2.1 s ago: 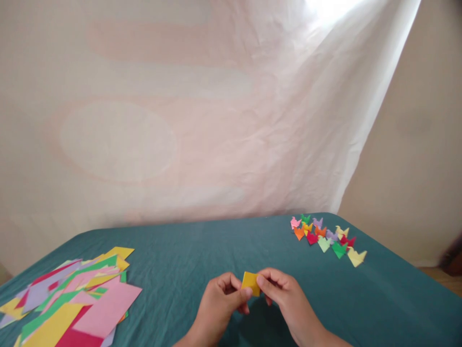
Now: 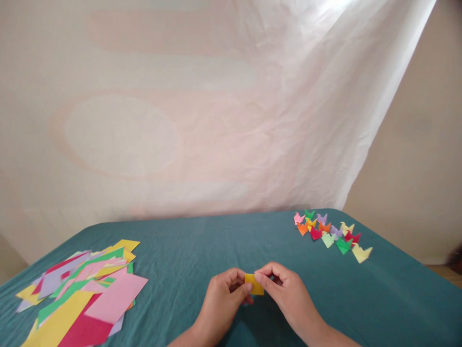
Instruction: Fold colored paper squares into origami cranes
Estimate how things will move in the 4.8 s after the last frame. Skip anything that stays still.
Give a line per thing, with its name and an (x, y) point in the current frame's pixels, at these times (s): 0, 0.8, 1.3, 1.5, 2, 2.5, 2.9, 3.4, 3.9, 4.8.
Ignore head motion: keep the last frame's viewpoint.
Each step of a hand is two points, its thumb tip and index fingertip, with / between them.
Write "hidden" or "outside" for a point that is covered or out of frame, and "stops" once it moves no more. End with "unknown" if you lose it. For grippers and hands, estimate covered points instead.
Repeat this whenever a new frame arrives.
folded yellow origami paper: (253, 283) (243, 273) (250, 280) (252, 293) (256, 297) (252, 280) (254, 272) (251, 275) (252, 285) (255, 281)
left hand: (252, 283)/(252, 287) (241, 265)/(240, 275) (250, 278)/(248, 283) (251, 286)/(252, 296) (253, 289)/(252, 304) (247, 276)/(250, 296) (251, 281)/(250, 295) (251, 277)/(247, 290) (251, 277)/(249, 287) (248, 277)/(250, 300)
right hand: (257, 275)/(258, 283) (255, 283)/(257, 291) (254, 284)/(259, 295) (254, 284)/(256, 291) (258, 280)/(257, 292) (256, 279)/(259, 291) (258, 275)/(261, 284) (256, 279)/(257, 288) (259, 278)/(256, 289) (263, 273)/(263, 288)

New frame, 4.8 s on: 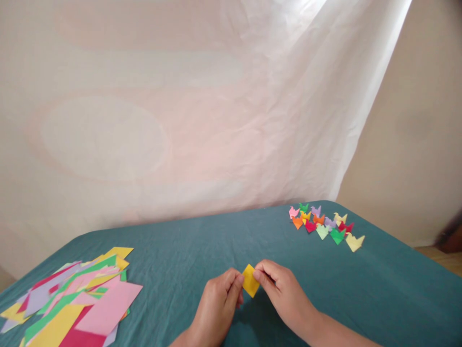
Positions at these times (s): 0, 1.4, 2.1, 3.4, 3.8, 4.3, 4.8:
folded yellow origami paper: (250, 280) (249, 281) (248, 278) (244, 292) (242, 288) (247, 279) (247, 285)
left hand: (243, 277)/(245, 300) (248, 283)/(246, 289) (251, 285)/(247, 298) (241, 277)/(242, 285) (238, 275)/(240, 283) (244, 274)/(242, 277) (245, 274)/(247, 284)
right hand: (257, 272)/(258, 286) (253, 276)/(255, 286) (254, 272)/(257, 284) (250, 280)/(249, 291) (251, 281)/(252, 289) (252, 273)/(252, 285) (253, 276)/(248, 281)

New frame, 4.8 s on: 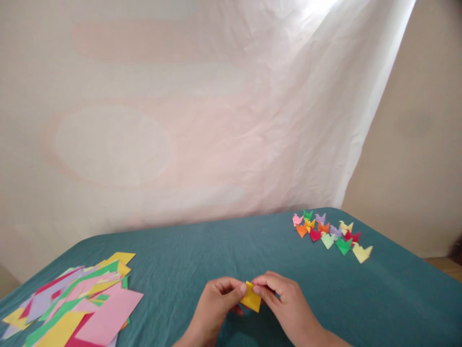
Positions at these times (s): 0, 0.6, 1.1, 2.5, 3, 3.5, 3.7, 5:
folded yellow origami paper: (250, 297) (256, 313) (254, 303) (258, 334) (258, 332) (260, 331) (260, 332) (260, 337)
left hand: (248, 285)/(250, 295) (251, 296)/(252, 304) (251, 297)/(253, 302) (245, 332)/(258, 335) outside/(261, 342) (252, 344)/(261, 345) (250, 341)/outside (251, 335)/(252, 344)
right hand: (257, 287)/(251, 293) (259, 283)/(260, 294) (257, 286)/(257, 295) (270, 306)/(260, 300) (274, 344)/outside (272, 342)/outside outside (274, 340)/outside

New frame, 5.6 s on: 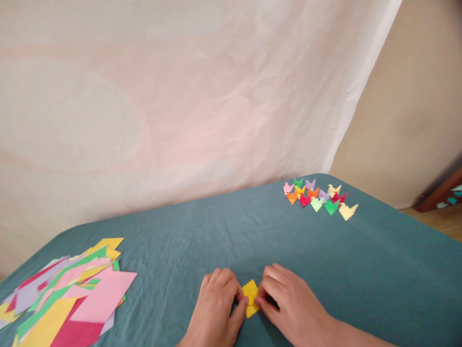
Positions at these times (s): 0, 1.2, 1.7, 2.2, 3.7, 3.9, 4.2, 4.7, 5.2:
left hand: (241, 298)/(241, 306) (246, 322)/(253, 305) (238, 329)/(248, 309) (240, 319)/(245, 320) unknown
right hand: (262, 296)/(263, 303) (265, 314)/(258, 309) (271, 315)/(267, 317) (263, 292)/(244, 288) (253, 303)/(254, 313) (252, 300)/(253, 306) (250, 297)/(253, 300) (253, 293)/(254, 298) (252, 293)/(255, 298)

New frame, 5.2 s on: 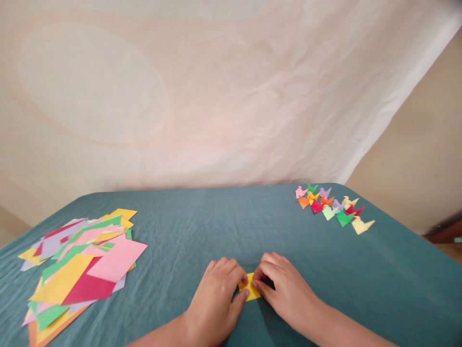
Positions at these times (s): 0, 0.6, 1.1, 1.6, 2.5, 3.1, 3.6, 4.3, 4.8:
left hand: (245, 290)/(246, 292) (247, 305)/(259, 307) (244, 311)/(258, 307) (240, 315)/(255, 313) (230, 297)/(245, 318) (249, 300)/(250, 299) (246, 299)/(250, 295) (240, 339)/(239, 334) unknown
right hand: (257, 283)/(259, 288) (259, 283)/(259, 286) (264, 282)/(261, 291) (267, 301)/(264, 305) (260, 317)/(249, 299) (262, 291)/(257, 298) (256, 287)/(258, 287) (263, 286)/(252, 291) (264, 296)/(247, 277)

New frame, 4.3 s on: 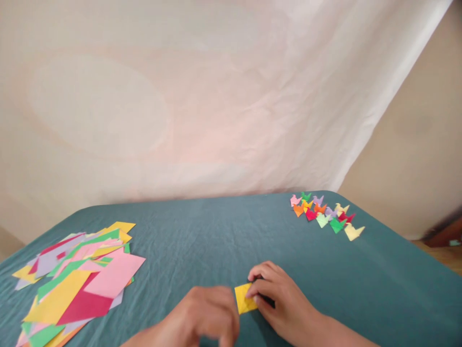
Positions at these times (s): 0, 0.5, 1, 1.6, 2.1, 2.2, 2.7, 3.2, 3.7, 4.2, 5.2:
folded yellow origami paper: (245, 298) (248, 298) (254, 286) (250, 281) (244, 295) (245, 295) stops
right hand: (260, 295)/(249, 300) (261, 305)/(244, 287) (256, 296)/(255, 293) (260, 287)/(259, 298) (256, 308)/(256, 314) (255, 306)/(254, 313) (257, 297)/(256, 304) (256, 293)/(256, 301) (258, 290)/(257, 299) (258, 290)/(258, 299) (263, 307)/(250, 311)

